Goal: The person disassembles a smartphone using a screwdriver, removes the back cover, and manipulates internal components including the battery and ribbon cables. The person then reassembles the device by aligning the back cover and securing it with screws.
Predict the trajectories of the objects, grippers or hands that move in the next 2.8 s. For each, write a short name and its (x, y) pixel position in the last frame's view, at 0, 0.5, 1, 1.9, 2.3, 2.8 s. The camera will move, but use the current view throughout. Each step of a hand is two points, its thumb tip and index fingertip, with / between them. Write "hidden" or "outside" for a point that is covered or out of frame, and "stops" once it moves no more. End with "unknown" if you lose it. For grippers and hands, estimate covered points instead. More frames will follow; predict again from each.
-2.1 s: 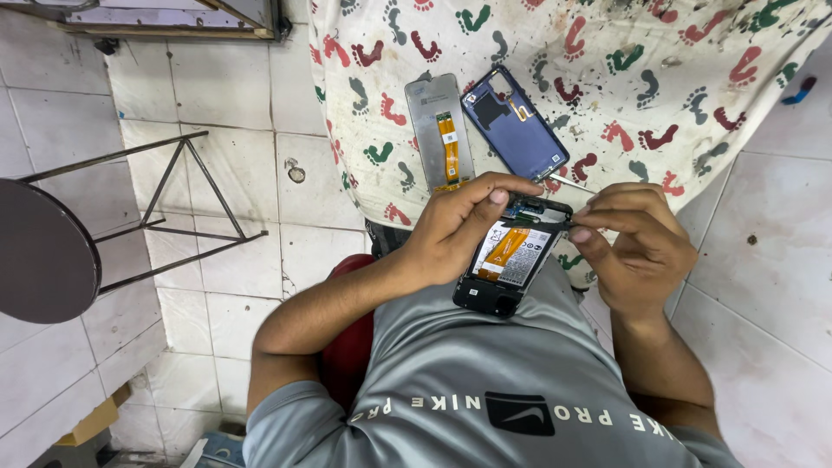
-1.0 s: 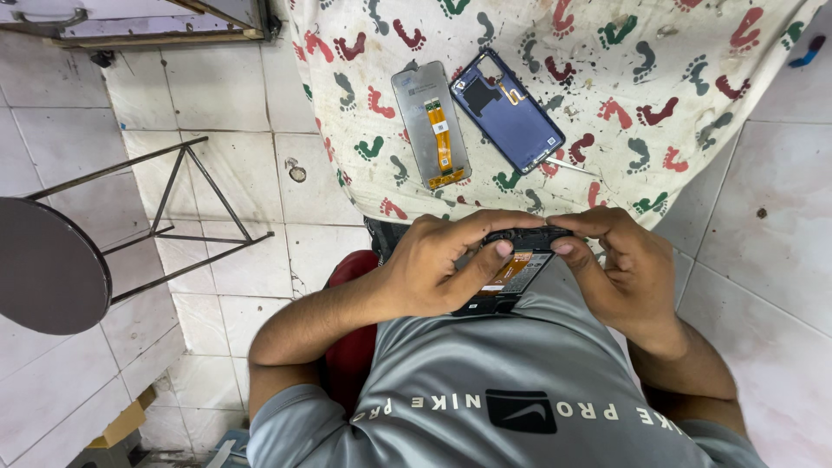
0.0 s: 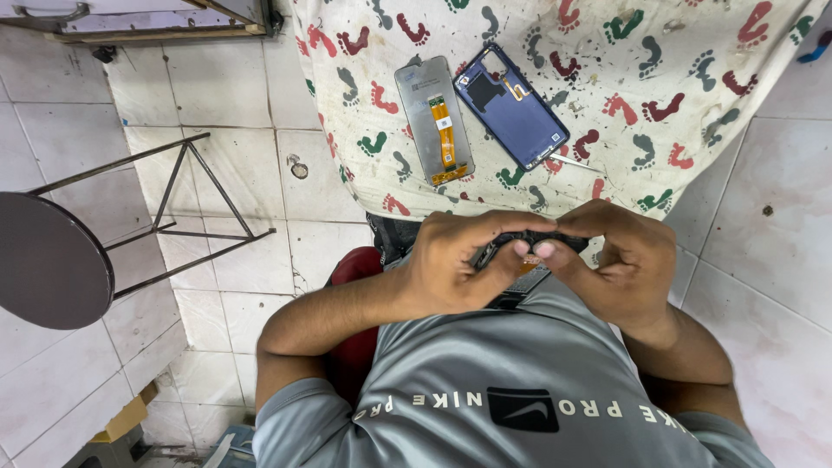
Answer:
opened smartphone with exposed battery: (523, 266) (511, 257) (517, 265) (506, 240) (491, 168) (386, 140)
left hand: (520, 247)/(543, 219) (502, 216)/(529, 198) (515, 236)/(535, 208) (501, 212)/(512, 162) (452, 156)/(464, 136) (374, 100)/(388, 87)
right hand: (548, 244)/(567, 227) (561, 229)/(552, 209) (554, 232)/(558, 215) (551, 206)/(548, 187) (501, 230)/(513, 170) (543, 126)/(545, 95)

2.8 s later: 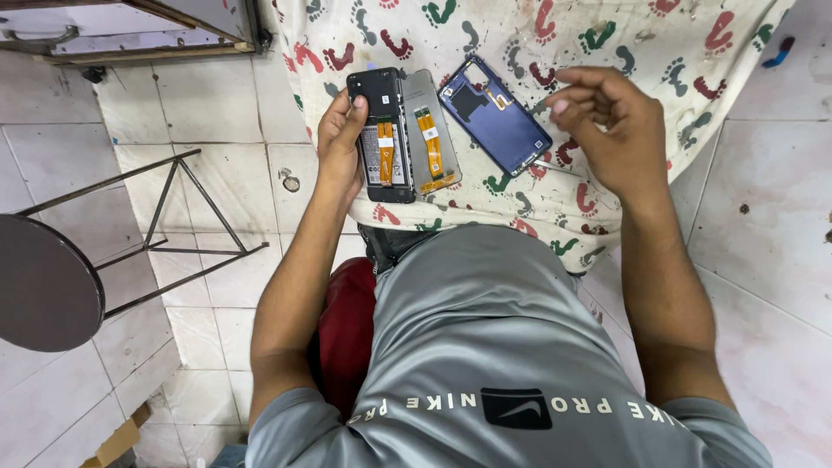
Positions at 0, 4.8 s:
opened smartphone with exposed battery: (382, 135) (375, 174)
left hand: (368, 90)/(383, 75) (367, 125)/(378, 107)

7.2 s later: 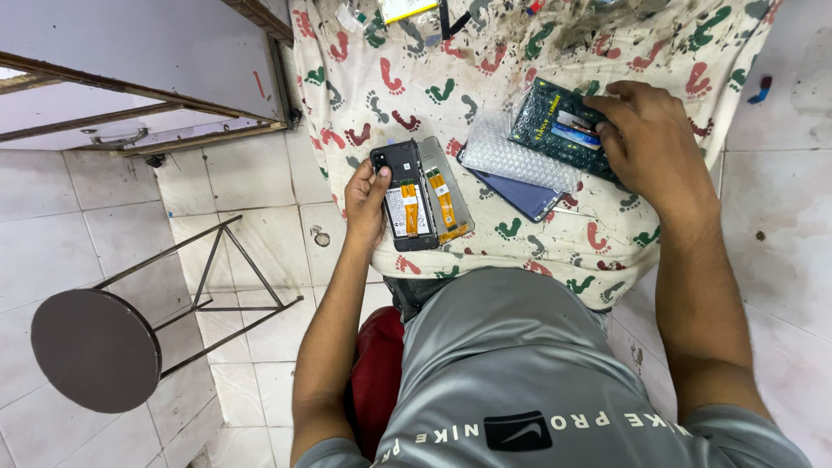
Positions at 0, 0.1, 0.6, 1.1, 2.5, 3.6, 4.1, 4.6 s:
opened smartphone with exposed battery: (406, 196) (405, 195) (403, 194) (407, 190) (405, 183) (416, 184) stops
green padded screen package: (572, 131) (573, 130) (588, 116) stops
left hand: (390, 152)/(399, 139) (391, 152)/(399, 138) (390, 150)/(398, 135) (393, 148)/(403, 133) (396, 129)/(408, 111) (415, 125)/(423, 109) (408, 135)/(413, 121) (408, 135)/(417, 118)
right hand: (604, 128)/(596, 106) (610, 111)/(600, 90) (611, 66)/(608, 33) (586, 96)/(586, 70) (572, 222)/(570, 180) unknown

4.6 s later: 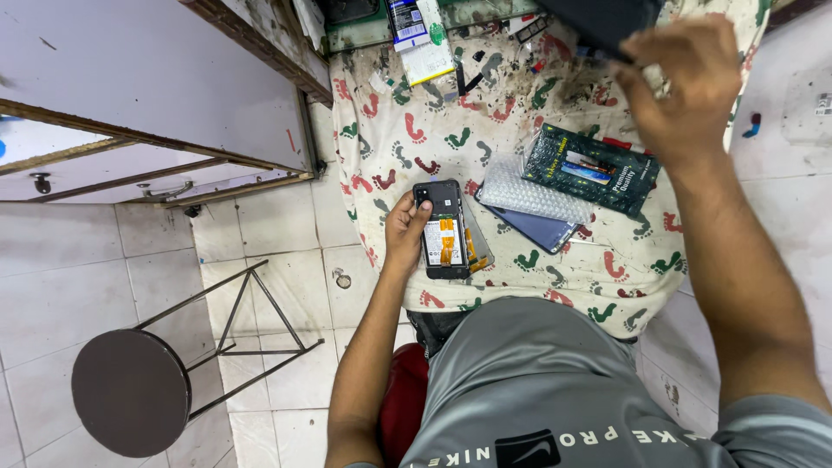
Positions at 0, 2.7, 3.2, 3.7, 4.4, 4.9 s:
opened smartphone with exposed battery: (442, 230) (439, 217) (438, 214) (442, 214) (549, 298) (563, 322)
black smartphone: (598, 21) (633, 129) stops
red and yellow screwdriver: hidden hidden hidden outside (664, 227) (693, 280)
left hand: (434, 190)/(440, 176) (430, 172)/(439, 157) (429, 163)/(439, 150) (432, 172)/(421, 144) (565, 293)/(554, 267) (567, 309)/(562, 294)

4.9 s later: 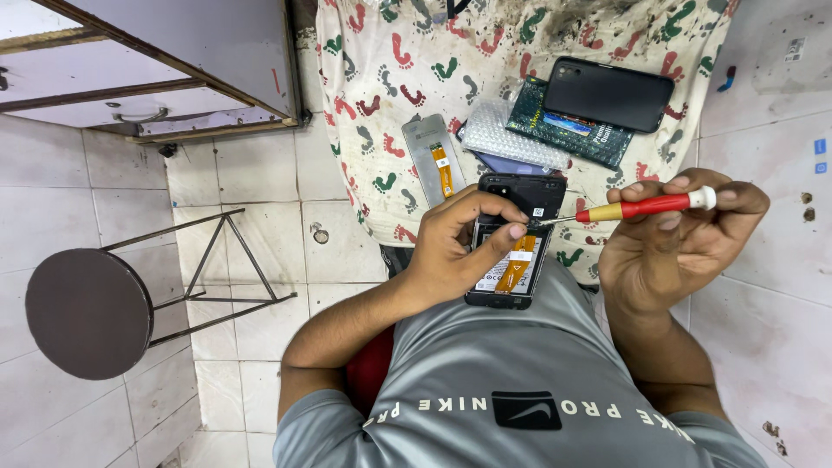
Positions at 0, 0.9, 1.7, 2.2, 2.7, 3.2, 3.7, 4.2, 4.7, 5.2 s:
red and yellow screwdriver: (629, 209) (607, 206) (618, 232) (587, 252) (565, 258) (529, 264) (533, 250) (524, 245) (569, 224) (606, 228)
left hand: (518, 229)/(515, 218) (503, 214)/(505, 209) (508, 240)/(519, 194) (493, 237)/(517, 180) (492, 239)/(514, 178) (493, 238)/(512, 179) (495, 238)/(515, 177) (494, 235)/(516, 175) (507, 234)/(514, 188) (508, 235)/(505, 221)
right hand: (672, 211)/(710, 201) (645, 219)/(641, 206) (612, 238)/(698, 244) (574, 261)/(666, 272) (551, 261)/(633, 267) (514, 266)/(576, 280) (510, 252)/(581, 257) (504, 247)/(571, 257) (560, 232)/(634, 230) (601, 230)/(678, 229)

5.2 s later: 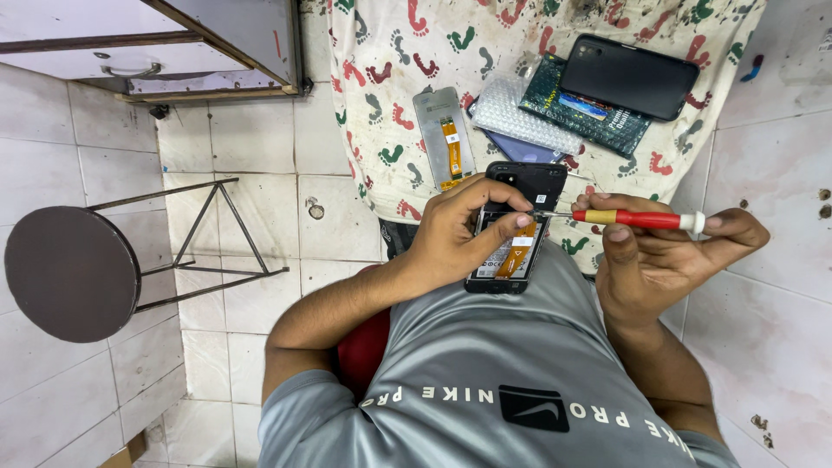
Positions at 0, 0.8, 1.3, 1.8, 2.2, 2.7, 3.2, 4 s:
red and yellow screwdriver: (621, 218) (628, 234) (623, 233) (630, 238) (625, 235) (640, 239) (614, 253) (584, 246)
left hand: (522, 220)/(520, 206) (520, 227)/(518, 214) (521, 227)/(518, 216) (525, 226)/(522, 218) (522, 224)/(520, 215) (525, 220)/(529, 184) stops
right hand: (617, 221)/(695, 224) (620, 239)/(702, 242) (615, 238)/(692, 241) (617, 248)/(629, 223) (610, 240)/(645, 222) (628, 249)/(718, 233) (587, 255)/(649, 241) (557, 248)/(608, 233)

